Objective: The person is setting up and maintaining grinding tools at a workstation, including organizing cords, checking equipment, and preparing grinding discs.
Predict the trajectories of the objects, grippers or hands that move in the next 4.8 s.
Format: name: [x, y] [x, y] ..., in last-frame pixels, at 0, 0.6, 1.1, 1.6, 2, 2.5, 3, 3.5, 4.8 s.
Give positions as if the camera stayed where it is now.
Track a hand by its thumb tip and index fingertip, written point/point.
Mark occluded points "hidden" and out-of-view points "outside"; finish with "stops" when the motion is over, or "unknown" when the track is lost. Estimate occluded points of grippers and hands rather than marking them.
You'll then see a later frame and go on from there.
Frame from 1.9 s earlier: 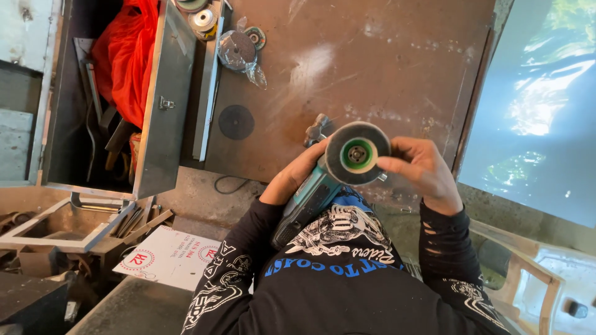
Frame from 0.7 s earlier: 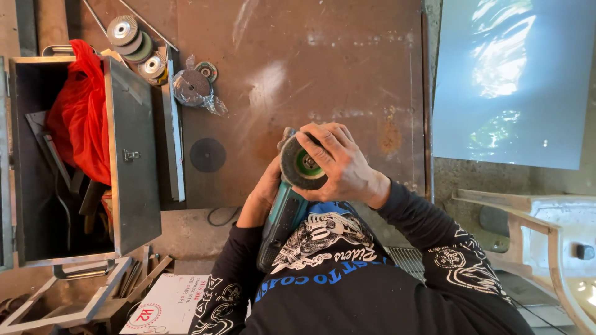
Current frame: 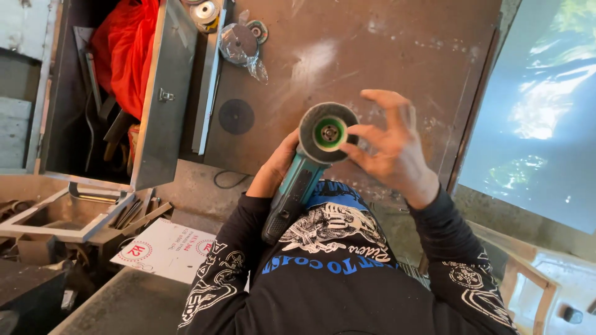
teal and black angle grinder: [298, 184] [291, 187] [270, 201] [261, 200] [261, 190] [244, 182] [225, 182] [233, 179] [279, 186]
grey disc with green center: [329, 133] [319, 139] [299, 148] [284, 144] [263, 138] [269, 44] hidden hidden hidden
thin black cutting disc: [236, 116] [236, 116] [236, 116] [236, 116] [236, 116] [236, 116] [236, 116] [255, 105] [311, 138]
small metal lock nut: [329, 133] [324, 136] [285, 155] [263, 152] [263, 136] hidden hidden hidden [331, 132]
left hand: [306, 125]/[328, 134] [298, 129]/[315, 129] [272, 143]/[289, 140] [257, 143]/[273, 138] [252, 132]/[269, 129] [227, 133]/[244, 133] [195, 142]/[224, 138] [208, 132]/[233, 133] [289, 128]/[306, 133]
right hand: [346, 145]/[358, 127] [349, 140]/[325, 130] [292, 166]/[283, 148] [263, 165]/[259, 146] [269, 140]/[269, 127] [269, 31]/[274, 29] [239, 85]/[243, 69] [261, 108]/[272, 104] [330, 140]/[335, 121]

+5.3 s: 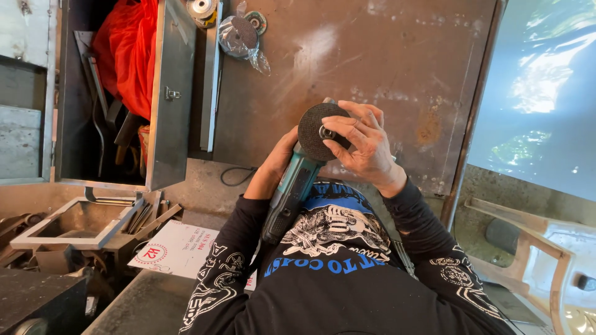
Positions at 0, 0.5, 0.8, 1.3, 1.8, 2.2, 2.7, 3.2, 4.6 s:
teal and black angle grinder: [295, 182] [295, 187] [292, 186] [292, 187] [293, 188] [301, 179] [296, 183] [291, 186] [459, 196]
thin black cutting disc: [324, 132] [323, 135] [319, 135] [319, 136] [323, 135] [331, 128] [314, 139] [313, 141] [518, 216]
left hand: [302, 125]/[318, 126] [299, 129]/[316, 128] [296, 130]/[311, 131] [295, 132]/[311, 132] [296, 131]/[311, 130] [304, 128]/[320, 125] [297, 137]/[312, 129] [298, 136]/[312, 138] [280, 108]/[278, 110]
right hand: [325, 142]/[328, 125] [321, 146]/[328, 116] [361, 144]/[366, 117] [369, 141]/[369, 103] [339, 141]/[340, 114] [316, 146]/[319, 127] [307, 140]/[314, 127] [314, 151]/[323, 136] [430, 204]/[429, 182]

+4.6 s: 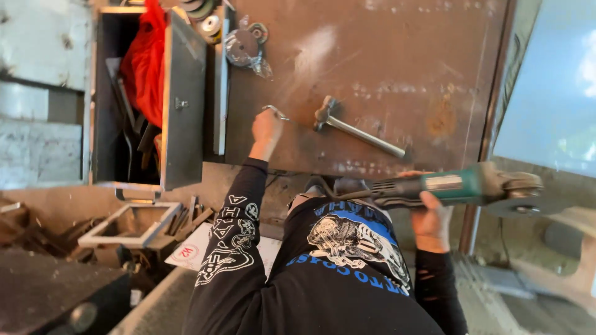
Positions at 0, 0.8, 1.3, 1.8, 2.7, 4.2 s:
teal and black angle grinder: [452, 187] [483, 320] [567, 280] outside outside outside
thin black cutting disc: [517, 207] outside outside outside outside outside
small looped metal key tool: [276, 113] [256, 125] stops
black power cord with plug: hidden hidden hidden [510, 298] outside outside
left hand: [279, 112]/[279, 114] [431, 271]/[439, 250] [591, 288]/[582, 284] [581, 204]/outside outside outside
right hand: [419, 197]/[420, 174] [471, 312]/[484, 307] outside/[538, 326] outside outside outside

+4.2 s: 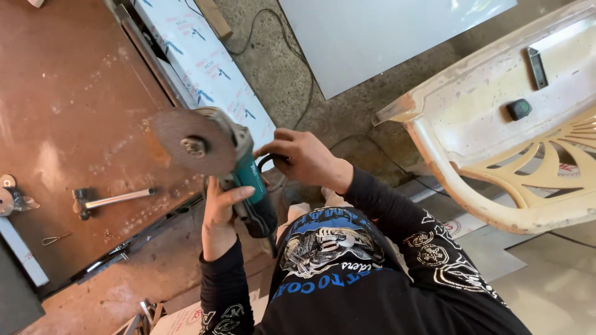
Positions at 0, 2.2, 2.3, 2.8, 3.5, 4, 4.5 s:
teal and black angle grinder: [244, 179] [65, 74] [87, 69] [172, 75] [190, 78] [152, 73] [80, 87]
thin black cutting disc: [193, 143] outside [15, 71] [122, 93] [147, 101] [99, 81] [34, 73]
small metal lock nut: [193, 146] outside [15, 71] [122, 93] [146, 100] [99, 81] [34, 72]
black power cord with plug: [270, 160] outside outside [196, 47] [208, 37] [176, 45] [178, 34]
left hand: [247, 193]/[248, 157] [64, 75]/[68, 89] [88, 70]/[93, 85] [175, 75]/[184, 88] [194, 76]/[204, 85] [156, 70]/[165, 83] [86, 81]/[91, 95]
right hand: [278, 162]/[265, 155] outside outside outside outside outside outside

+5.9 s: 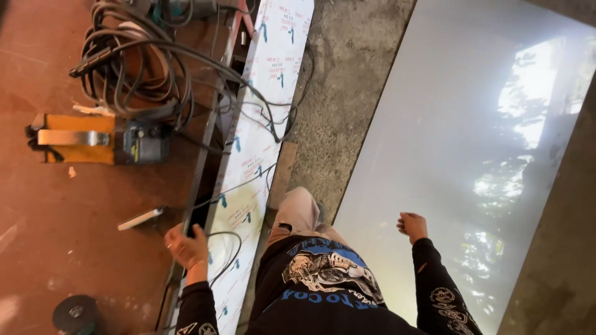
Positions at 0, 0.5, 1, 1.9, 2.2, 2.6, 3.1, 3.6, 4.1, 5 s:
left hand: [194, 226]/[182, 226] [291, 119]/[283, 127] [287, 20]/[282, 31] outside outside [375, 28]/[383, 40] outside/[375, 11] outside/[360, 2] outside outside/[366, 12]
right hand: [399, 211]/[398, 212] [398, 89]/[397, 94] outside outside outside outside outside outside outside outside

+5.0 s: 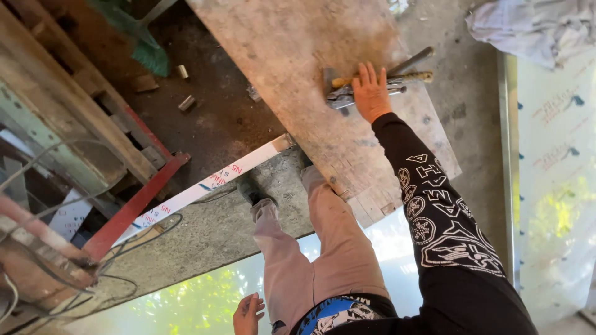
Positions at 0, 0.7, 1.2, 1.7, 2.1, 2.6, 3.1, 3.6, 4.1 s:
metal locking pliers: [359, 95] [298, 53] [310, 51] stops
yellow-handled hammer: [377, 80] [347, 56] [331, 47] stops
teal grinder with large brown disc: outside outside outside outside outside outside [282, 309] [376, 163] [403, 153]
teal grinder with small flap disc: outside outside outside outside [6, 324] [197, 311] [386, 319] [440, 178] [416, 171]
left hand: [256, 294]/[256, 294] [262, 298]/[265, 298] [101, 322]/[100, 325] outside outside [116, 324]/[81, 301] [302, 296]/[276, 256] [365, 179]/[350, 150] [377, 175]/[368, 154]
right hand: [357, 91]/[356, 83] [304, 61]/[295, 39] [146, 166]/[142, 148] outside [75, 321]/[87, 292] [222, 290]/[224, 276] [365, 292]/[364, 265] [406, 186]/[415, 181] [381, 181]/[396, 184]

